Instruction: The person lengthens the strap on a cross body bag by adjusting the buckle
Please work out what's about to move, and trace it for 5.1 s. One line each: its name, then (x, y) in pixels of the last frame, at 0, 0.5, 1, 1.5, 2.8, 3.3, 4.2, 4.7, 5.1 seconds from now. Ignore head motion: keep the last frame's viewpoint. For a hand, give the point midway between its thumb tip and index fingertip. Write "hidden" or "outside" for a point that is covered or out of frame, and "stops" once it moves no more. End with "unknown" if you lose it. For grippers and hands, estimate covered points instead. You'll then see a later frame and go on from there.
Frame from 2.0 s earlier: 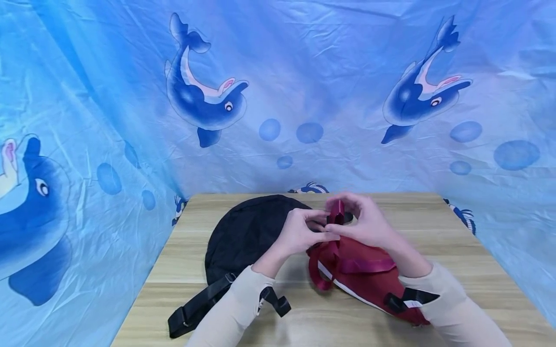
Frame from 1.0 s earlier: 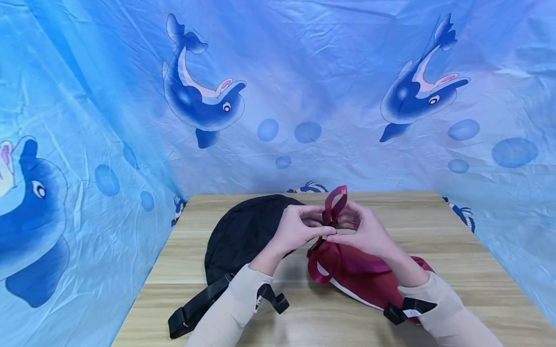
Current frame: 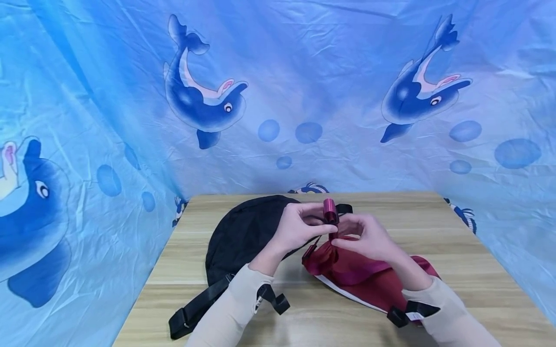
left hand: (330, 218) (334, 228) (334, 229) (335, 228) (329, 222) (328, 222) (334, 228) (333, 228) (327, 221)
right hand: (328, 238) (331, 226) (331, 219) (326, 211) (326, 233) (329, 238) (327, 214) (330, 207) (331, 231)

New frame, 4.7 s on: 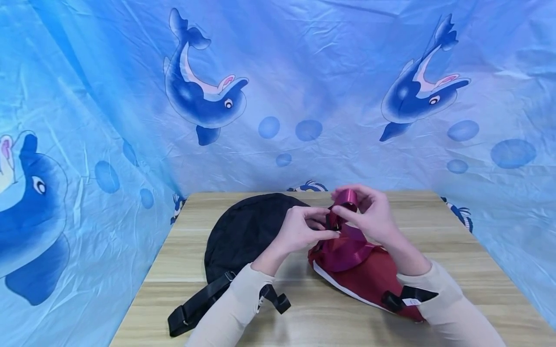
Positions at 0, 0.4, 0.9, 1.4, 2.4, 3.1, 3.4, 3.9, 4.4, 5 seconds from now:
left hand: (333, 224) (327, 217) (328, 216) (326, 213) (329, 224) (329, 222) (331, 222) (329, 217) stops
right hand: (330, 203) (330, 227) (333, 235) (331, 236) (328, 224) (326, 211) (325, 208) (330, 206) (338, 236) (336, 234)

